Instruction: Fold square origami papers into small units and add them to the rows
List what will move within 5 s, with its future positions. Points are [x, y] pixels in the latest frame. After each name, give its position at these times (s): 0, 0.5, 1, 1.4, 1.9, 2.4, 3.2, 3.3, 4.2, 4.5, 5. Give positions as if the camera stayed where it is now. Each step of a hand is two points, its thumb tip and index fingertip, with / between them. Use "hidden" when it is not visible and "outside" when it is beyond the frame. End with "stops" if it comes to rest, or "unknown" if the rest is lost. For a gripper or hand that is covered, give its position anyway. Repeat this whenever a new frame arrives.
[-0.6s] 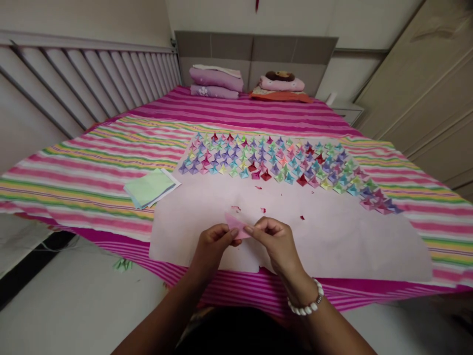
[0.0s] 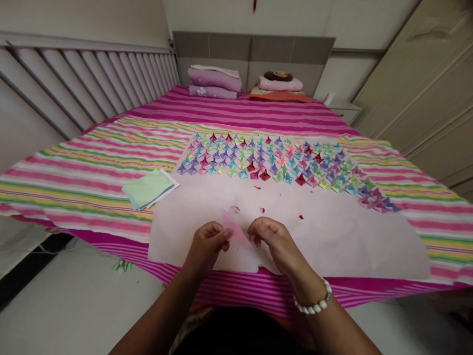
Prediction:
pink origami paper: [236, 229] [242, 239] [242, 231] [240, 222] [237, 225] [246, 229] [238, 221] [240, 221] [237, 225] [240, 231] [249, 224]
left hand: [234, 230]/[223, 238] [239, 239]/[226, 243] [239, 232]/[229, 234] [244, 229]/[238, 226] [238, 227]/[239, 220] [238, 229]/[244, 221] [237, 226]/[233, 228] [238, 227]/[233, 229] [237, 214]/[235, 224] [242, 218]/[245, 220] [243, 233]/[239, 220]
right hand: [252, 224]/[251, 237] [242, 226]/[246, 237] [242, 231]/[243, 233] [245, 227]/[242, 232] [247, 225]/[242, 229] [252, 222]/[249, 218] [245, 221]/[241, 220] [240, 228]/[240, 220] [234, 228]/[233, 241] [238, 227]/[242, 234] [247, 220]/[250, 224]

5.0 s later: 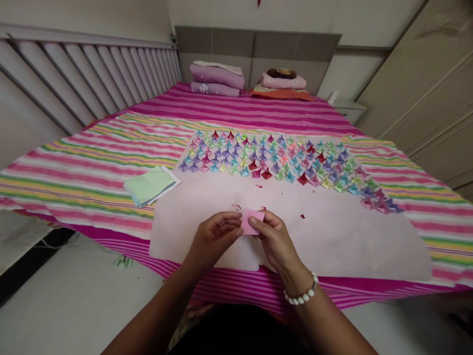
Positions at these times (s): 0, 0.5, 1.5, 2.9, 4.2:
pink origami paper: [251, 222] [253, 223] [257, 228] [249, 218] [246, 231]
left hand: [245, 231]/[241, 217] [242, 228]/[241, 223] [241, 232]/[240, 218] [241, 231]/[234, 215] [239, 227]/[240, 227]
right hand: [249, 218]/[252, 222] [252, 218]/[256, 221] [255, 227]/[257, 229] [249, 221]/[253, 208] [249, 230]/[245, 222]

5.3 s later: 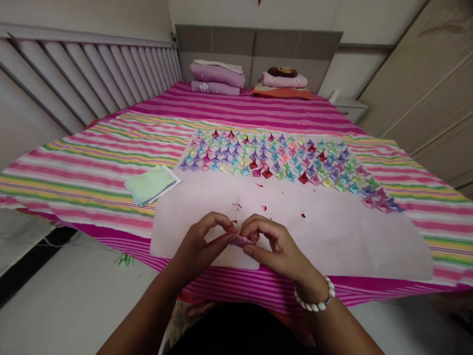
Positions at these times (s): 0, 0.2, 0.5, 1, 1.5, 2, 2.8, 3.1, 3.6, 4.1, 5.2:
pink origami paper: [240, 241] [238, 248] [238, 254] [235, 252] [233, 247] [234, 247] [243, 225] [242, 219] [236, 217] [234, 215] [227, 233]
left hand: [234, 235]/[232, 232] [237, 241]/[234, 228] [239, 246]/[237, 228] [238, 239]/[232, 228] [235, 237]/[229, 230] [235, 239]/[238, 242] [233, 236]/[234, 236] [233, 237]/[234, 239] [228, 234]/[231, 235] [229, 231]/[232, 235] [226, 218]/[224, 220]
right hand: [244, 248]/[243, 243] [241, 250]/[250, 249] [246, 251]/[251, 250] [246, 248]/[251, 248] [239, 252]/[244, 246] [236, 245]/[243, 242] [244, 233]/[236, 240] [244, 236]/[235, 234] [246, 238]/[236, 228] [240, 237]/[230, 229] [253, 226]/[243, 218]

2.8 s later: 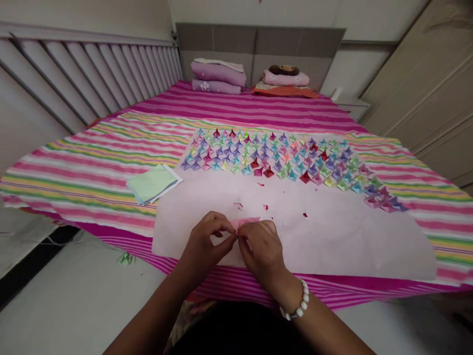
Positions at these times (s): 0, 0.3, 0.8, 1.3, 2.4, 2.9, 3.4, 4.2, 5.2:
pink origami paper: [245, 224] [243, 218] [237, 216] [236, 214] [228, 233] [232, 219] [238, 218] [239, 230] [242, 231]
left hand: [234, 236]/[235, 235] [235, 236]/[236, 238] [229, 233]/[232, 234] [230, 230]/[234, 234] [227, 217]/[226, 219] [226, 216]/[220, 218] [234, 228]/[229, 220] [236, 230]/[236, 232] [232, 223]/[239, 221]
right hand: [245, 232]/[237, 239] [246, 235]/[236, 233] [247, 237]/[237, 227] [241, 236]/[232, 228] [254, 226]/[244, 217] [234, 237]/[251, 208] [246, 227]/[255, 207] [250, 231]/[246, 232] [248, 230]/[245, 235]

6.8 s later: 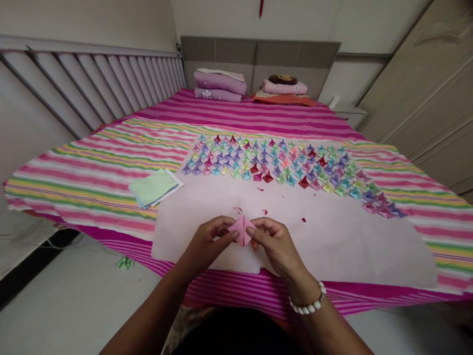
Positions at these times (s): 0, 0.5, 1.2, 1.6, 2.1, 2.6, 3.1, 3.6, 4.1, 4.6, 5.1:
pink origami paper: [242, 231] [242, 230] [241, 229] [240, 234] [240, 231] [241, 228] [242, 227] [242, 230] [242, 230] [241, 225] [238, 221]
left hand: [240, 233]/[240, 230] [242, 233]/[244, 231] [247, 238]/[245, 229] [243, 233]/[242, 234] [238, 235]/[242, 231] [243, 242]/[243, 232] [245, 239]/[244, 230] [245, 237]/[238, 212] [240, 231]/[236, 210] [234, 218]/[237, 227] [237, 221]/[237, 231]
right hand: [246, 229]/[247, 228] [246, 232]/[247, 227] [245, 232]/[245, 227] [245, 233]/[243, 229] [248, 234]/[248, 232] [248, 237]/[246, 234] [241, 236]/[245, 234] [242, 236]/[249, 242] [249, 232]/[249, 237] [252, 228]/[254, 229] [259, 222]/[251, 223]

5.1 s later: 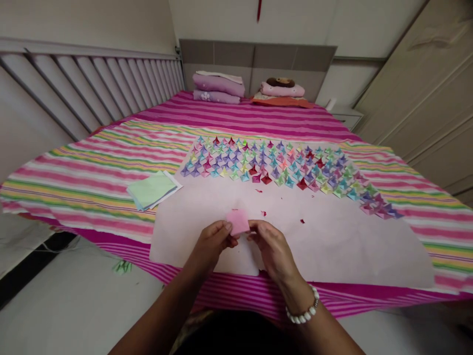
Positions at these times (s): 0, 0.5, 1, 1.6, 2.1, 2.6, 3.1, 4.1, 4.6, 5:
pink origami paper: [237, 223] [242, 236] [242, 235] [241, 233] [242, 239] [243, 233] [239, 234] [239, 235] [242, 234] [239, 227]
left hand: [236, 223]/[236, 233] [247, 247]/[246, 253] [241, 235]/[243, 236] [239, 232]/[243, 231] [236, 234]/[242, 233] [239, 241]/[238, 238] [240, 241]/[237, 238] [232, 225]/[237, 234] [241, 226]/[241, 233] [238, 223]/[241, 227]
right hand: [257, 223]/[249, 224] [244, 236]/[245, 240] [243, 235]/[246, 239] [245, 235]/[248, 230] [249, 237]/[250, 233] [246, 237]/[245, 225] [241, 235]/[241, 236] [248, 229]/[250, 235] [246, 229]/[246, 233] [251, 226]/[250, 233]

